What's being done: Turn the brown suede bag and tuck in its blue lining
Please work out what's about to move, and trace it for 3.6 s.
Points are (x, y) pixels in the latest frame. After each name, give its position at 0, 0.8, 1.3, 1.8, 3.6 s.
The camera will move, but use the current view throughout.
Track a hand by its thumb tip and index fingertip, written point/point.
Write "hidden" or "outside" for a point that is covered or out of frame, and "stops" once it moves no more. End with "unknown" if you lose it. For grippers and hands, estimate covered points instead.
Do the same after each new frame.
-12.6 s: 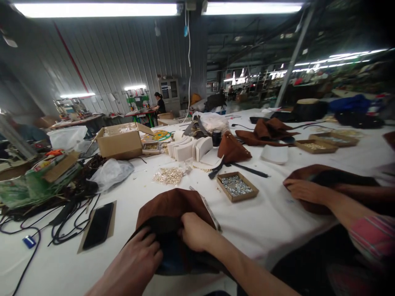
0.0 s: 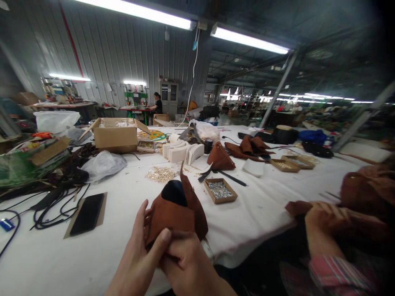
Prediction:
brown suede bag with blue lining: (177, 215) (169, 224) (176, 224) (179, 223) (179, 226)
left hand: (162, 224)/(147, 201) (139, 228)/(140, 223) (153, 220)/(165, 196) (151, 207)/(156, 203) (153, 227)/(174, 212)
right hand: (155, 250)/(151, 266) (168, 230)/(162, 232) unknown

